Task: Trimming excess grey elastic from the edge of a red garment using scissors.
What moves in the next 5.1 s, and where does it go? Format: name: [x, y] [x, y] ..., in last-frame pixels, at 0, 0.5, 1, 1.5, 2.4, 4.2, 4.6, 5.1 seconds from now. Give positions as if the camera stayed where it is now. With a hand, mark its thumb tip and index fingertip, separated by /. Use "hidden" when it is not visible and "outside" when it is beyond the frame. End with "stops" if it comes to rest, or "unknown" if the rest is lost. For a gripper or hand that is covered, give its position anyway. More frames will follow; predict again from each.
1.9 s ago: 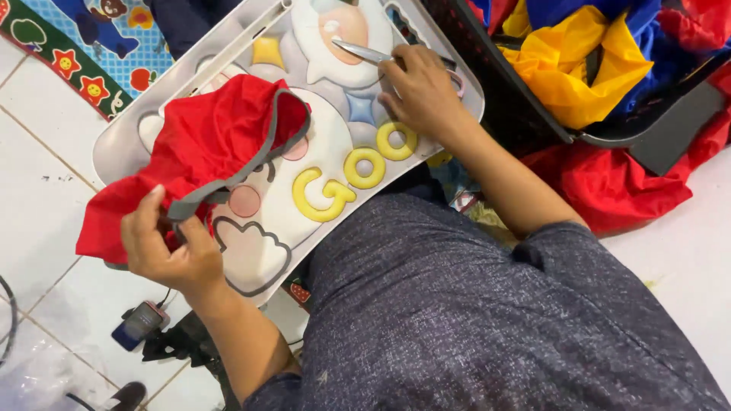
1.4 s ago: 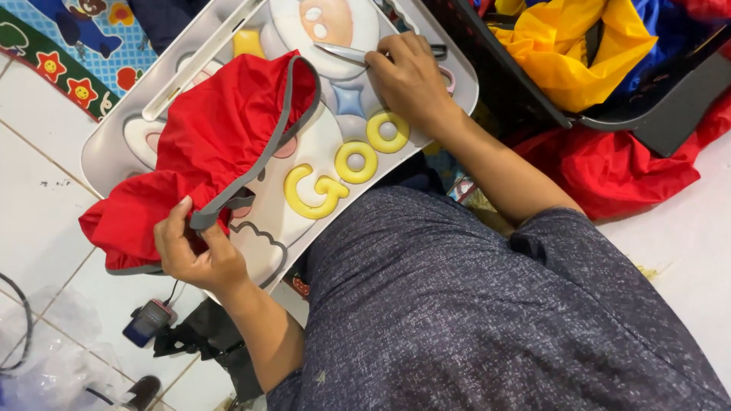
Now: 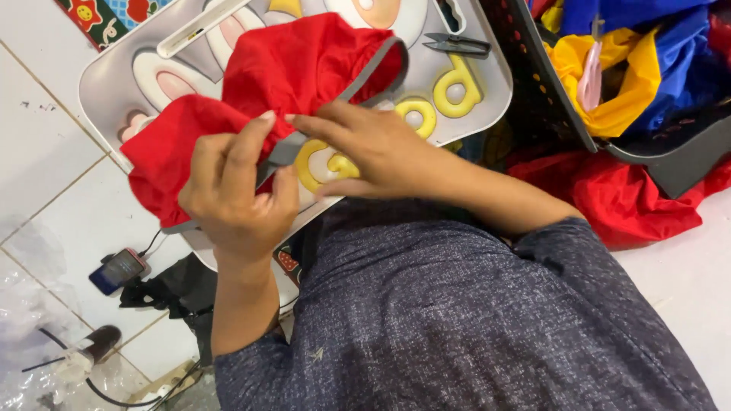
red garment with grey elastic trim: [263, 108] [241, 124] [219, 113] [101, 153] [210, 86] [289, 84] [283, 109] [282, 119]
left hand: [267, 152]/[261, 117] [177, 169]/[165, 136] [86, 179]/[42, 170] outside [96, 219]/[98, 194] [163, 166]/[181, 139] [180, 185]/[192, 163] [237, 201]/[210, 176]
right hand: [327, 177]/[305, 104] [331, 81]/[311, 57] unknown

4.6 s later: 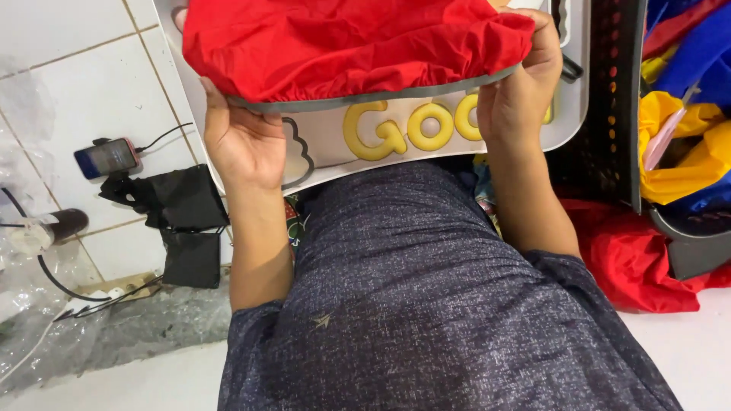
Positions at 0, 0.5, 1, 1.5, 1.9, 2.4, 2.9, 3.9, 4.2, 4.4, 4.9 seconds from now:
red garment with grey elastic trim: [354, 48] [351, 58] [336, 55] [337, 51] [342, 57] [353, 59] [362, 50] [368, 59] [352, 66] [347, 68] [395, 47]
left hand: [206, 87]/[227, 69] [262, 129]/[246, 89] [373, 107]/[369, 98] [310, 93]/[306, 111] [308, 99]/[302, 83] [276, 88]/[284, 88] [294, 87]/[283, 79] [241, 89]/[238, 81] [168, 89]/[174, 82] [126, 106]/[135, 90] [398, 119]/[391, 75]
right hand: [496, 36]/[509, 24] [463, 55]/[476, 43] [455, 65]/[461, 57] [459, 70]/[460, 56] [435, 79]/[437, 78] [449, 95]/[443, 93] [425, 62]/[440, 57] [494, 53]/[499, 48] [476, 46]/[481, 40] [471, 49]/[493, 40] [442, 65]/[462, 56]

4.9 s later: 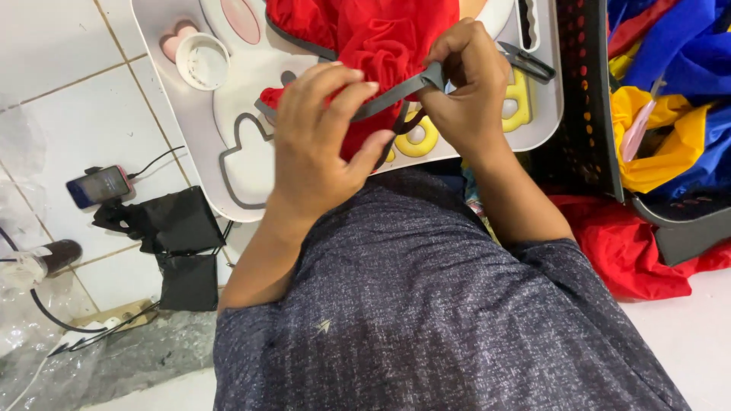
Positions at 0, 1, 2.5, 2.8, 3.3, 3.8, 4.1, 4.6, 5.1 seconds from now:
red garment with grey elastic trim: [371, 59] [388, 57] [400, 73] [404, 60] [397, 51] [392, 45] [395, 49] [413, 40] [367, 23]
left hand: [379, 127]/[369, 86] [409, 79]/[403, 59] [427, 52]/[403, 25] [420, 26]/outside [424, 20]/outside [419, 15]/outside [419, 9]/outside outside outside
right hand: [419, 74]/[436, 64] [423, 90]/[434, 76] [423, 53]/[443, 49] [422, 45]/[434, 33] [428, 47]/[436, 36] [410, 62]/[421, 41] [402, 65]/[424, 33] [434, 77]/[442, 55] [663, 134]/[680, 133]

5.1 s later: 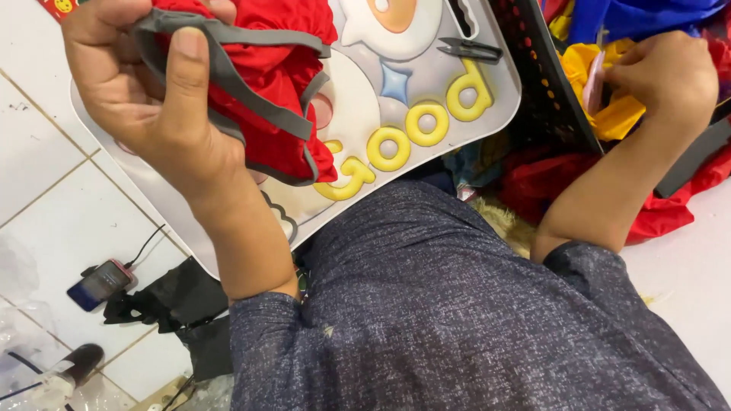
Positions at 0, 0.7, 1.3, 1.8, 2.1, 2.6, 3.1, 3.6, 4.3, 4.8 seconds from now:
red garment with grey elastic trim: [263, 86] [277, 88] [277, 91] [280, 85] [289, 79] [280, 82] [271, 84] stops
pink-handled scissors: [597, 66] [596, 73] [634, 56] [710, 34] outside [397, 70] [372, 92] [374, 91] [375, 95] [377, 82]
left hand: [193, 35]/[136, 15] [257, 42]/[208, 9] [278, 50]/[233, 22] [290, 47]/[255, 17] [294, 47]/[264, 26] [298, 63]/[271, 39] [300, 59]/[277, 37] [306, 62]/[281, 40] [302, 59]/[279, 38] [302, 59]/[274, 35]
right hand: [611, 73]/[628, 68] [612, 86]/[625, 65] [641, 86]/[669, 56] [694, 78]/[706, 65] outside [415, 131]/[440, 74] [409, 121]/[435, 84] [427, 103]/[441, 88] [404, 124]/[432, 87] [423, 94]/[441, 86]

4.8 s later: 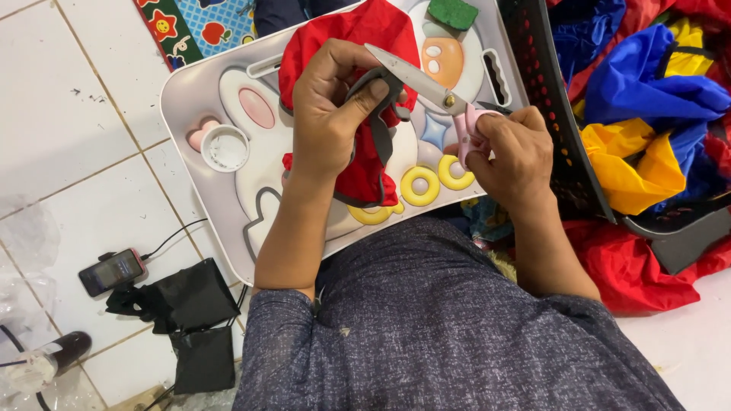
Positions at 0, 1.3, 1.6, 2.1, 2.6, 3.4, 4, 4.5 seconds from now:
pink-handled scissors: [451, 103] [467, 98] [465, 99] [460, 106] [469, 109] [465, 112] [488, 104] [467, 111]
left hand: [387, 86]/[375, 64] [380, 77]/[362, 55] [380, 74]/[366, 47] [385, 83]/[362, 66] [391, 89]/[370, 69] [395, 100]/[385, 78] [399, 100]/[379, 80] [401, 97]/[367, 78]
right hand: [460, 140]/[478, 133] [440, 159]/[475, 122] [444, 157]/[478, 125] [452, 160]/[481, 129] [467, 157]/[489, 132] [472, 148]/[490, 132] [465, 155]/[502, 128] [478, 159]/[487, 135]

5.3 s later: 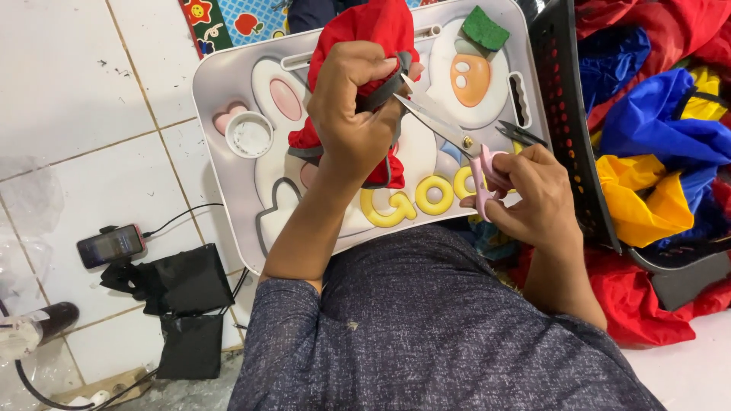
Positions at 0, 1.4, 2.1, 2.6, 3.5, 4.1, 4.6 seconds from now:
pink-handled scissors: [469, 145] [495, 132] [475, 130] [477, 131] [479, 128] [472, 140] [471, 141]
left hand: [399, 84]/[390, 68] [418, 70]/[394, 69] [413, 82]/[397, 71] [414, 81]/[398, 69] [414, 79]/[398, 73] [418, 85]/[398, 72] [404, 86]/[393, 68]
right hand: [490, 195]/[494, 167] [466, 179]/[503, 163] [468, 161]/[497, 165] [471, 167]/[495, 161] [477, 156]/[500, 161] [460, 177]/[490, 164] [469, 178]/[489, 169]

